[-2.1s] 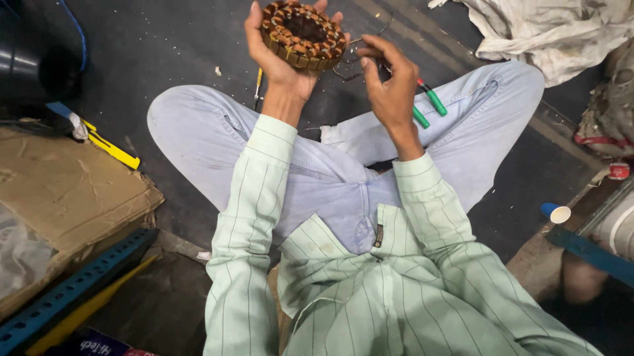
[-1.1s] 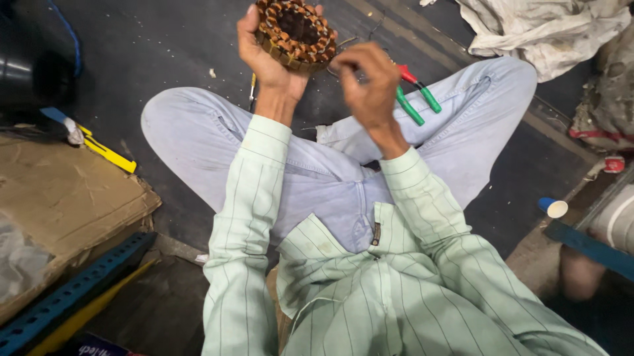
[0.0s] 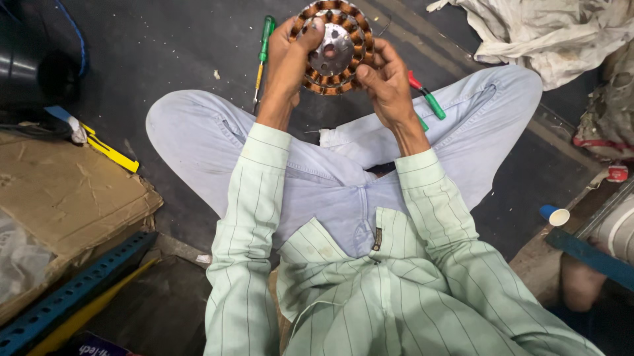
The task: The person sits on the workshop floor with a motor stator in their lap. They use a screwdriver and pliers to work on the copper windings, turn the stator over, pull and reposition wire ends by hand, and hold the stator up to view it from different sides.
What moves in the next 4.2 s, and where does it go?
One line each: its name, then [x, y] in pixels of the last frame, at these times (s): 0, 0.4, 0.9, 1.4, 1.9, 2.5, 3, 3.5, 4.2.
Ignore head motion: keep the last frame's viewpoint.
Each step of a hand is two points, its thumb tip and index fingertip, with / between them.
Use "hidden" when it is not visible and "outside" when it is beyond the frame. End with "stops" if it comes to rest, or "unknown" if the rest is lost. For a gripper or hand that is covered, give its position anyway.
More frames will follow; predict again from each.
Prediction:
copper-wound motor stator: [332, 46] [344, 39] [334, 49] [340, 42] [362, 41] [330, 53] [325, 52] [323, 51] [321, 48]
left hand: [319, 22]/[324, 23] [313, 13]/[321, 7] [304, 13]/[318, 10] [294, 13]/outside [278, 19]/[357, 9] [266, 37]/[334, 5] [262, 31]/[334, 3] [260, 35]/[330, 10] [259, 32]/[323, 5]
right hand: [361, 67]/[359, 41] [351, 71]/[368, 32] [338, 88]/[352, 45] [348, 83]/[367, 42] [403, 57]/[396, 28] [378, 73]/[388, 42] [356, 94]/[363, 90] [384, 79]/[389, 80] [364, 87]/[367, 93]

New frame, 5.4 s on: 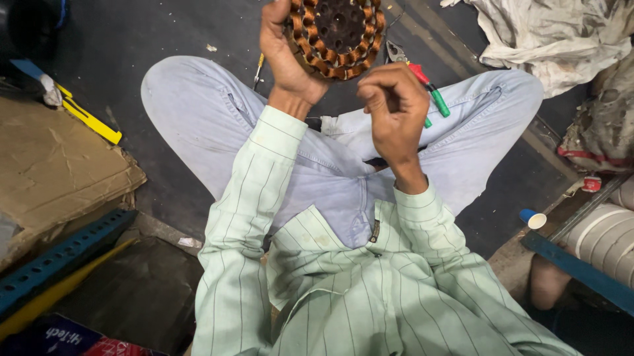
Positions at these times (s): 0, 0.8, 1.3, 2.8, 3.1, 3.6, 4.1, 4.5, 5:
copper-wound motor stator: [335, 28] [334, 28] [335, 31] [366, 31] [347, 38] [317, 23] [323, 32] [327, 39] [334, 41]
short thin black wire: hidden hidden hidden hidden hidden [352, 62] [427, 43] [432, 48] [390, 31]
left hand: [280, 2]/outside [283, 1]/outside [294, 4]/outside [336, 5]/outside [334, 6]/outside outside outside outside outside
right hand: [363, 83]/[364, 83] outside [347, 72]/[348, 61] [404, 39]/[403, 16] [394, 28]/[376, 18] [358, 51]/[361, 41] [440, 15]/[440, 7] [466, 4]/outside [397, 0]/[399, 3]

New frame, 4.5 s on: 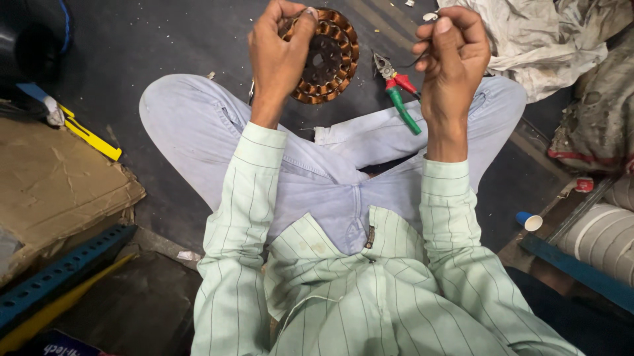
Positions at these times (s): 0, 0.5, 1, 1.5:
copper-wound motor stator: [317, 55] [323, 57] [327, 59] [330, 64]
short thin black wire: [416, 60] [375, 46] [375, 62] [374, 61]
left hand: [308, 11]/[304, 14] [328, 18]/[320, 16] [333, 22]/[325, 18] [334, 26]/[328, 19]
right hand: [444, 19]/[444, 13] [380, 18]/[382, 20] [371, 29]/[373, 31] [377, 32]/[370, 23]

